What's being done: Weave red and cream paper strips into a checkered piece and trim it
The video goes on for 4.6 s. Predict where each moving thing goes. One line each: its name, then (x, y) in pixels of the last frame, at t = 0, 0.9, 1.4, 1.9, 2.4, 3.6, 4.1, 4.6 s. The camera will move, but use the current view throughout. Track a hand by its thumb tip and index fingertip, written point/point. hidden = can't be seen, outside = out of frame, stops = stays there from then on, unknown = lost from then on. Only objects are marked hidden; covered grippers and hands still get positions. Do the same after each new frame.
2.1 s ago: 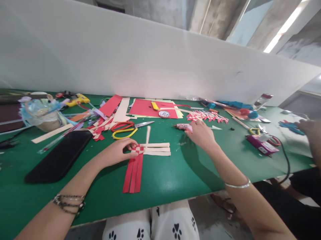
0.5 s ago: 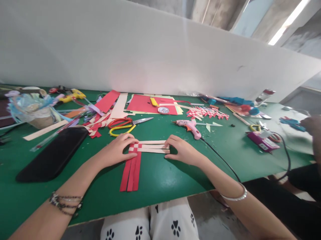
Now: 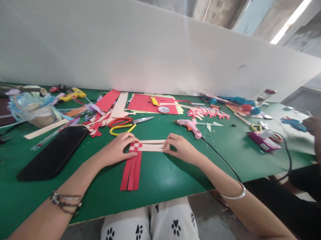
left hand: (130, 155)/(132, 145) (129, 156)/(134, 153) (129, 154)/(132, 153) (129, 153)/(132, 153) (127, 143)/(122, 145) (130, 149)/(134, 138) stops
right hand: (158, 153)/(157, 151) (151, 152)/(146, 153) (151, 149)/(141, 154) (161, 149)/(152, 154) (170, 150)/(159, 155) (177, 153)/(165, 156) (167, 142)/(161, 141) (157, 136)/(155, 134)

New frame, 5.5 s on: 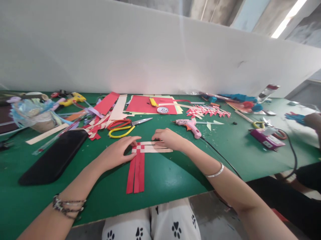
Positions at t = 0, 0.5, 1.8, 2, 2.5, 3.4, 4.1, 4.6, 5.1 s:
pink hot glue gun: (190, 125) (190, 125) (190, 125) (190, 124) (176, 120) (160, 132) (167, 131) (175, 133) (185, 133)
left hand: (130, 153)/(133, 140) (130, 154)/(134, 140) (126, 137)/(126, 145) (126, 138)/(125, 145) (124, 136)/(125, 146) stops
right hand: (148, 145)/(146, 144) (149, 139)/(143, 138) (189, 135)/(192, 135) (189, 132)/(189, 133) (173, 132)/(178, 127) (159, 142)/(160, 135) (167, 141)/(168, 136) (176, 141)/(176, 136) (186, 143)/(185, 136)

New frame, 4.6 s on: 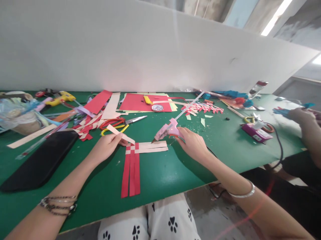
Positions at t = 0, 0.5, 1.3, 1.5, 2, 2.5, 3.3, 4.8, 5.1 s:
pink hot glue gun: (169, 130) (179, 130) (192, 119) (186, 125) (189, 127) stops
left hand: (116, 135)/(118, 144) (116, 135)/(118, 145) (117, 135)/(119, 145) (116, 135)/(118, 146) (124, 147)/(125, 145) (125, 151)/(125, 149) (125, 152)/(127, 153) (126, 152)/(129, 148) (126, 151)/(129, 149)
right hand: (170, 138)/(170, 133) (180, 139)/(179, 133) (186, 130)/(192, 128) (178, 127)/(181, 123) (123, 129)/(125, 126) (152, 139)/(149, 137) (157, 142)/(154, 140) (142, 145)/(133, 148) (149, 142)/(140, 148)

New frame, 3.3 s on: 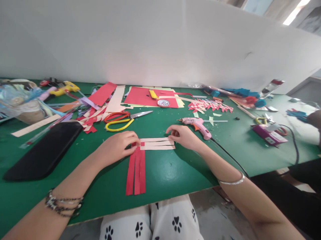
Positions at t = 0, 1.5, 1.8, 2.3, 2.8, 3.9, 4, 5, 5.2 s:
red and cream woven paper piece: (141, 147) (141, 147) (142, 147) (142, 147) (142, 147) (146, 152) (146, 152) (142, 135) (143, 133)
left hand: (130, 147)/(132, 148) (131, 147)/(134, 144) (131, 147)/(134, 144) (131, 147)/(134, 144) (131, 146)/(134, 144) (133, 149)/(128, 147) (134, 149)/(132, 145) (125, 132)/(120, 121) (126, 130)/(121, 122)
right hand: (163, 138)/(160, 136) (148, 141)/(138, 144) (155, 138)/(145, 144) (167, 136)/(158, 143) (171, 135)/(162, 144) (167, 131)/(160, 135) (167, 131)/(160, 135) (158, 136)/(156, 141) (150, 137)/(149, 145)

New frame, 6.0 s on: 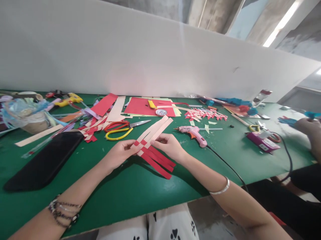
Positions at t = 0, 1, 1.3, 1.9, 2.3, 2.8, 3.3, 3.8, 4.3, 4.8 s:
red and cream woven paper piece: (143, 148) (144, 153) (139, 151) (127, 136) (129, 144) (135, 146) (138, 147) (139, 148) (140, 153) (139, 156)
left hand: (135, 146)/(136, 148) (136, 147)/(136, 149) (130, 147)/(127, 138) (119, 135)/(119, 132) (125, 139)/(123, 140) (131, 147)/(129, 147) (133, 150)/(128, 155) (133, 151)/(127, 158) (132, 151)/(131, 159) (134, 156)/(131, 161)
right hand: (143, 143)/(142, 145) (141, 148)/(138, 150) (144, 146)/(145, 151) (154, 136)/(155, 143) (153, 137)/(150, 138) (133, 143)/(134, 148) (135, 144)/(133, 148) (135, 142)/(140, 150) (132, 144)/(139, 154) (131, 147)/(144, 156)

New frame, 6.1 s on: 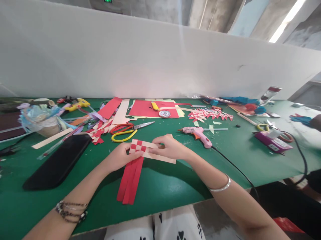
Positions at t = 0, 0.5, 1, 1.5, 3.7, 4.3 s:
red and cream woven paper piece: (140, 151) (140, 152) (140, 153) (141, 153) (139, 163) (139, 144)
scissors with red and yellow handles: (130, 130) (130, 130) (130, 130) (130, 130) (146, 126) (171, 121)
left hand: (136, 152)/(134, 156) (138, 151)/(136, 153) (138, 152)/(132, 156) (134, 148)/(131, 158) (136, 159)/(127, 164) (127, 140)/(129, 144)
right hand: (141, 151)/(155, 152) (141, 153)/(153, 155) (137, 154)/(147, 157) (138, 152)/(140, 155) (140, 134)/(144, 132) (159, 127)/(166, 133)

